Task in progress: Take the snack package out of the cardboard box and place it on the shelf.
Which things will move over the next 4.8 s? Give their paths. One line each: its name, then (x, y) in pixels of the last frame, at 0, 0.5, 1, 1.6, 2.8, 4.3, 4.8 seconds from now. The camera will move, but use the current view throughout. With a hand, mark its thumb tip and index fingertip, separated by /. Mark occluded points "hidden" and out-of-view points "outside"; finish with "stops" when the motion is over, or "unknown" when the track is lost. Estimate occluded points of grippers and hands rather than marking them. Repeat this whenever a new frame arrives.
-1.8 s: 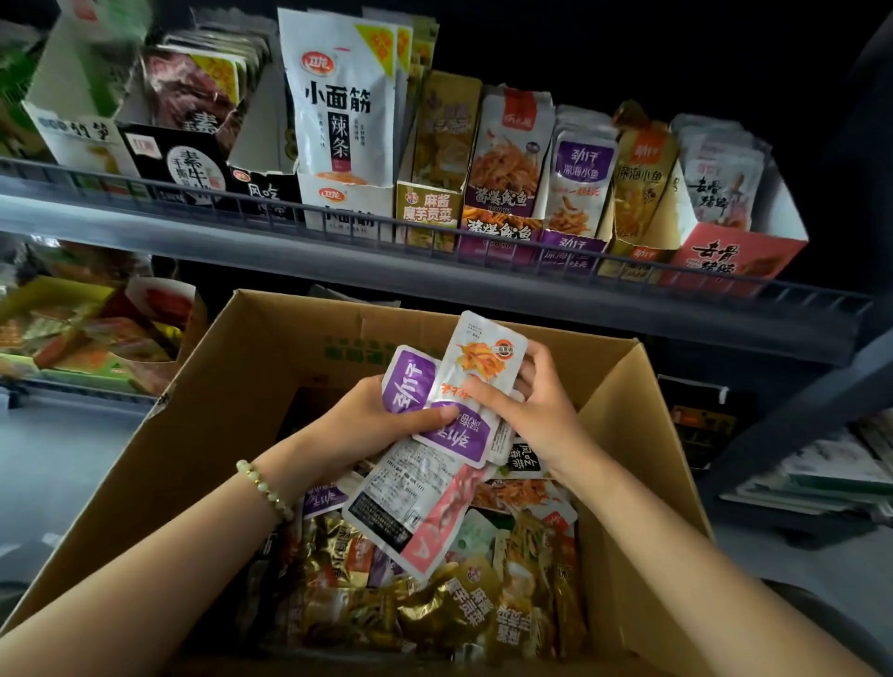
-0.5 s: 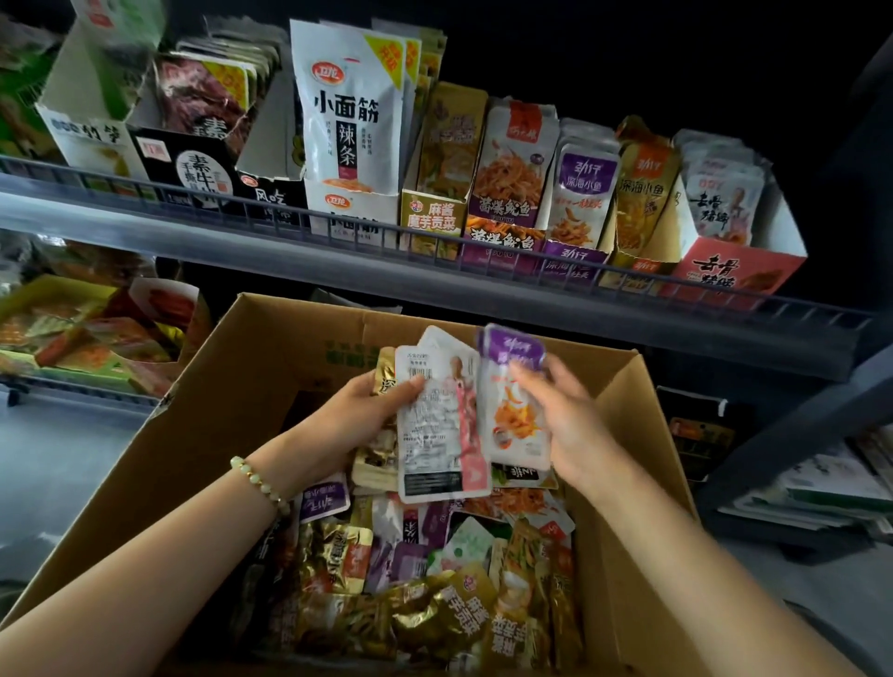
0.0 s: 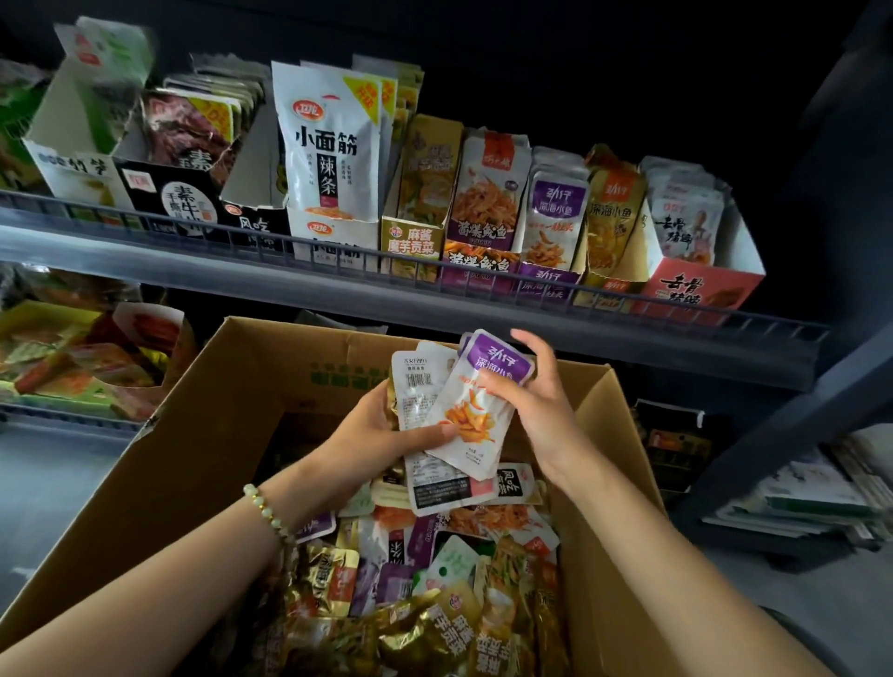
purple and white fish snack packets: (479, 402) (515, 334) (618, 173) (555, 229) (561, 224) stops
pink and white snack packet: (435, 436) (473, 358) (484, 244) (494, 250) (677, 253) hidden (701, 225)
gold fish snack packet: (392, 440) (420, 379) (434, 268) (440, 268) (624, 224) (657, 212) (625, 177)
white kelp snack packet: (438, 352) (479, 266) (469, 178) (492, 185) (646, 154) (604, 190) (597, 179)
left hand: (454, 435)/(442, 396) (492, 349)/(480, 313) (474, 210)/(467, 214) (489, 216)/(476, 218) (669, 240)/(662, 236) (619, 179)/(620, 194) (619, 167)/(638, 151)
right hand: (477, 373)/(503, 336) (536, 301)/(510, 293) (632, 164)/(645, 138) (560, 213)/(579, 161) (694, 210)/(716, 159) (668, 178)/(666, 166) (652, 112)/(626, 134)

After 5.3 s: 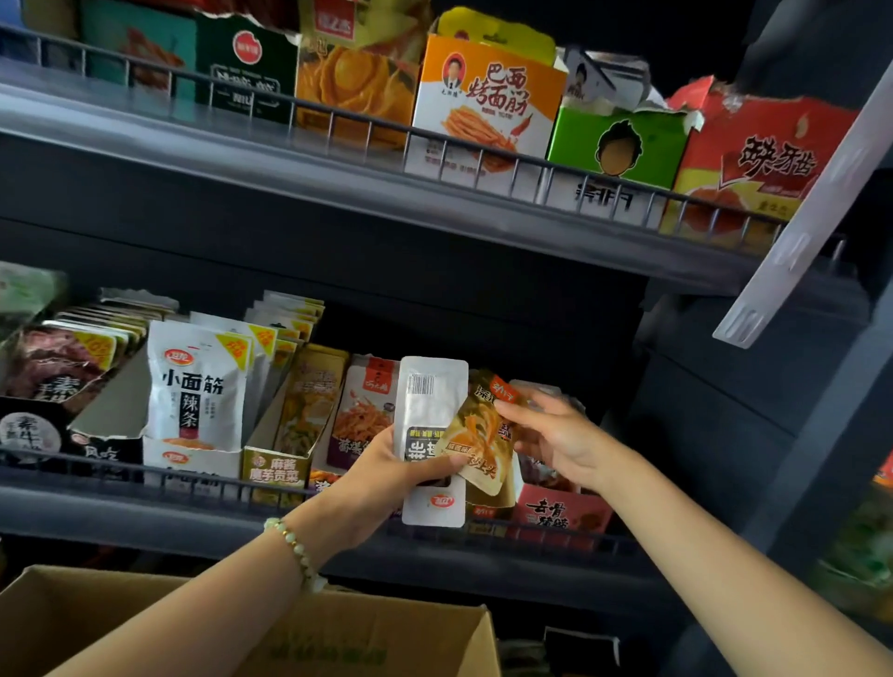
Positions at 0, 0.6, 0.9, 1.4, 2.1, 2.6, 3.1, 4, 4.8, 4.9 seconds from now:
gold fish snack packet: (483, 431) (500, 423) (484, 437) stops
white kelp snack packet: (431, 440) (405, 422) (406, 428) (379, 400) (81, 323) (178, 309) (148, 374) (157, 380) stops
left hand: (465, 461)/(461, 433) (413, 412)/(411, 407) (414, 418)/(415, 413) (376, 382)/(371, 365) (2, 281)/(71, 298) (103, 395)/(95, 404) (106, 410)/(77, 409) outside outside outside
right hand: (492, 406)/(494, 390) (497, 411)/(497, 392) (479, 431)/(478, 401) (385, 398)/(383, 378) (105, 341)/(131, 322) (180, 277)/(185, 273) (189, 342)/(184, 330) (68, 614)/(55, 591) outside outside

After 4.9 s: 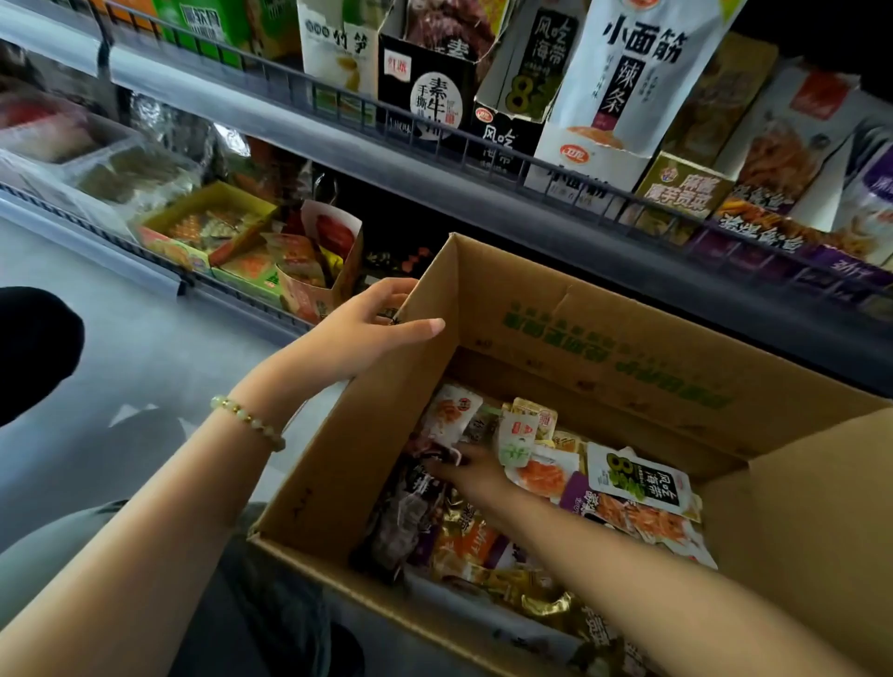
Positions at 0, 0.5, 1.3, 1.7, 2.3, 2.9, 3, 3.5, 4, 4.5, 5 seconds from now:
black vegetarian steak packet: (407, 511) (594, 464) (681, 399) (691, 400) (734, 366) (703, 367) (717, 347) (533, 146) outside (451, 11) (446, 24)
white and purple squid snack packet: hidden (653, 544) (714, 475) (686, 430) (646, 363) (608, 336) (614, 318) (425, 99) (343, 99) (365, 104) (583, 144)
purple and white fish snack packet: (446, 422) (671, 350) (666, 341) (666, 344) (651, 316) (652, 271) (652, 262) (438, 160) (247, 67) (260, 57) (493, 121)
left hand: (440, 317)/(430, 278) (612, 343)/(561, 277) (700, 374)/(674, 394) (727, 408)/(723, 414) (678, 342)/(696, 349) (716, 372)/(697, 355) (723, 353)/(716, 339) (466, 107)/(485, 90) (328, 61)/(346, 67) (349, 59)/(363, 70) (588, 162)/(556, 147)
right hand: (423, 463)/(431, 454) (643, 421)/(630, 388) (752, 356)/(737, 352) (792, 333)/(739, 334) (752, 357)/(749, 327) (741, 341)/(800, 256) (744, 315)/(791, 228) (577, 105)/(581, 67) outside outside (611, 74)/(616, 28)

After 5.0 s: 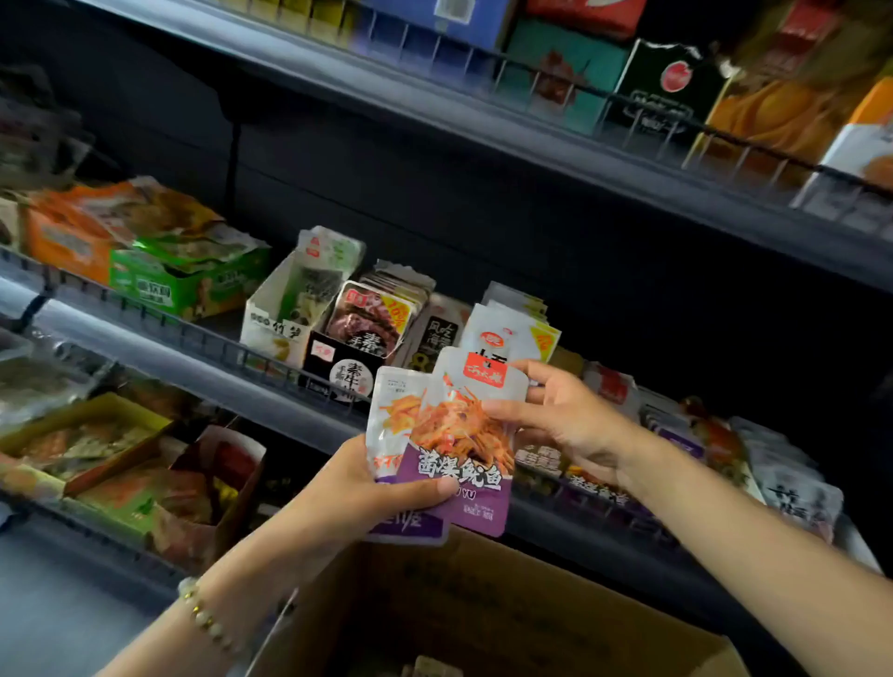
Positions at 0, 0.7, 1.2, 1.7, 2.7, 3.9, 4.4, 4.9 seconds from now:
white and purple squid snack packet: (466, 440) (710, 425) (603, 425) (610, 429) (629, 440) stops
purple and white fish snack packet: (399, 449) (569, 463) (542, 430) (584, 439) (673, 470) (682, 480) stops
left hand: (467, 488)/(446, 453) (601, 480)/(587, 463) (567, 443)/(554, 433) (603, 434)/(594, 426) (653, 502)/(649, 494) outside outside outside
right hand: (480, 410)/(481, 377) (746, 421)/(751, 401) (616, 405)/(623, 381) (622, 395)/(629, 378) (686, 451)/(677, 418) outside outside (565, 661)/(543, 671)

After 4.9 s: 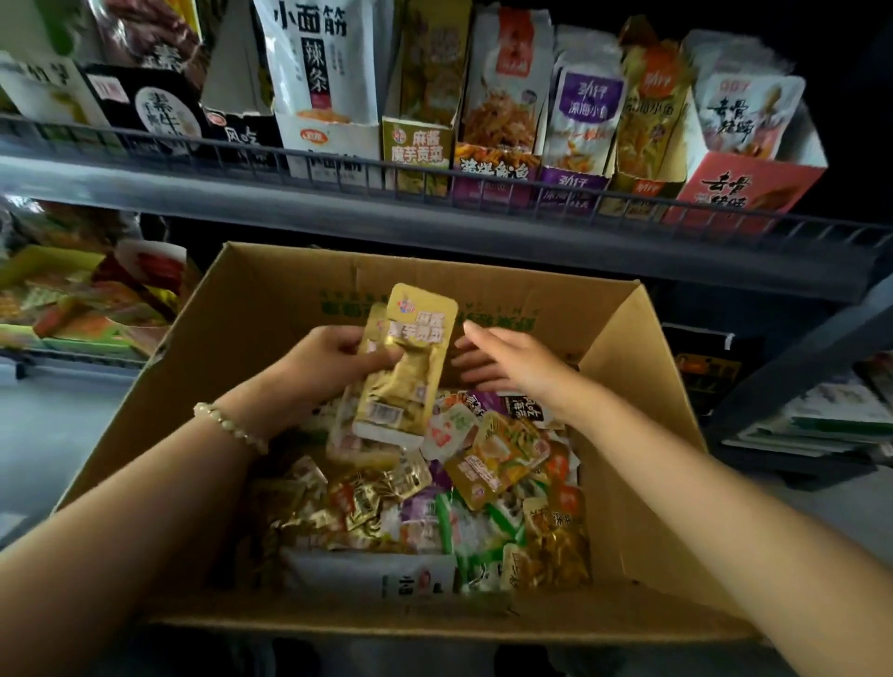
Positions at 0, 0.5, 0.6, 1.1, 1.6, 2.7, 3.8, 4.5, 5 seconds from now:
gold konjac snack packets: (405, 366) (434, 342) (433, 333) (456, 312) (459, 354) (545, 7) (430, 70) (431, 63) (431, 63)
left hand: (401, 354)/(403, 355) (479, 339)/(473, 322) (449, 337)/(459, 332) (417, 285)/(441, 286) (474, 378)/(492, 371) (435, 82)/(421, 84) (436, 115)/(432, 105) (497, 461)/(488, 443) (516, 471)/(492, 439)
right hand: (461, 332)/(452, 346) (478, 280)/(435, 298) (481, 277)/(458, 273) (487, 285)/(483, 264) (464, 310)/(462, 273) (547, 1)/outside (435, 39)/outside (552, 357)/(550, 337) (554, 347)/(559, 332)

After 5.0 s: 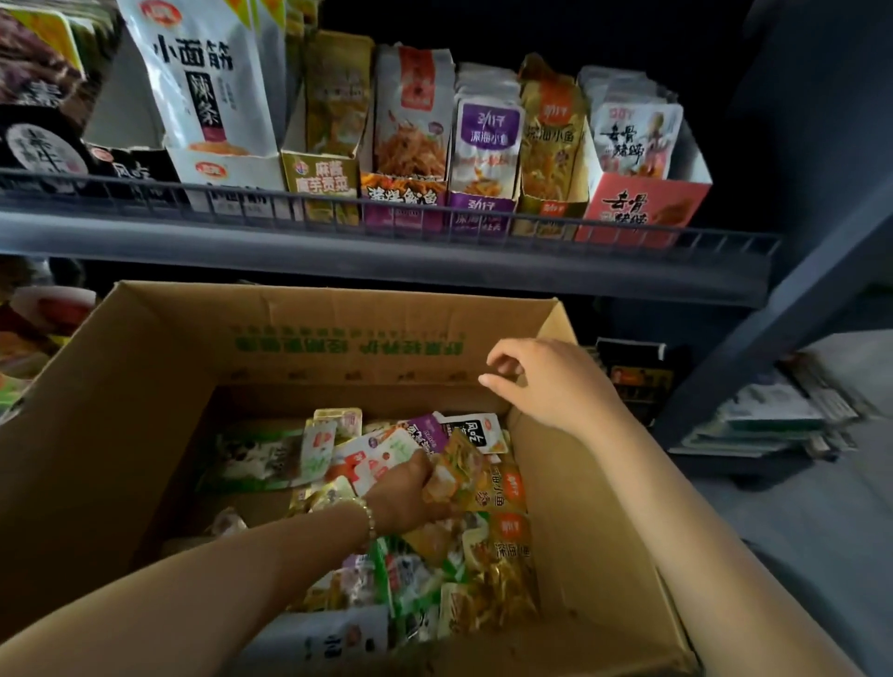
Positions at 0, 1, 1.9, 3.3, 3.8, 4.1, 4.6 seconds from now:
gold konjac snack packet: (449, 491) (420, 426) (332, 290) (374, 240) (376, 63) (334, 111) (326, 77)
gold fish snack packets: (488, 484) (446, 513) (354, 385) (296, 304) (238, 189) (230, 193) (270, 206)
left hand: (457, 505)/(433, 472) (420, 428)/(422, 404) (349, 305)/(387, 315) (309, 239)/(332, 256) (231, 118)/(257, 120) (228, 125)/(254, 123) (283, 161)/(293, 169)
right hand: (477, 372)/(483, 355) (463, 352)/(469, 356) (380, 292)/(366, 311) (400, 243)/(399, 240) (371, 59)/(405, 45) (347, 94)/(336, 42) (236, 45)/(253, 61)

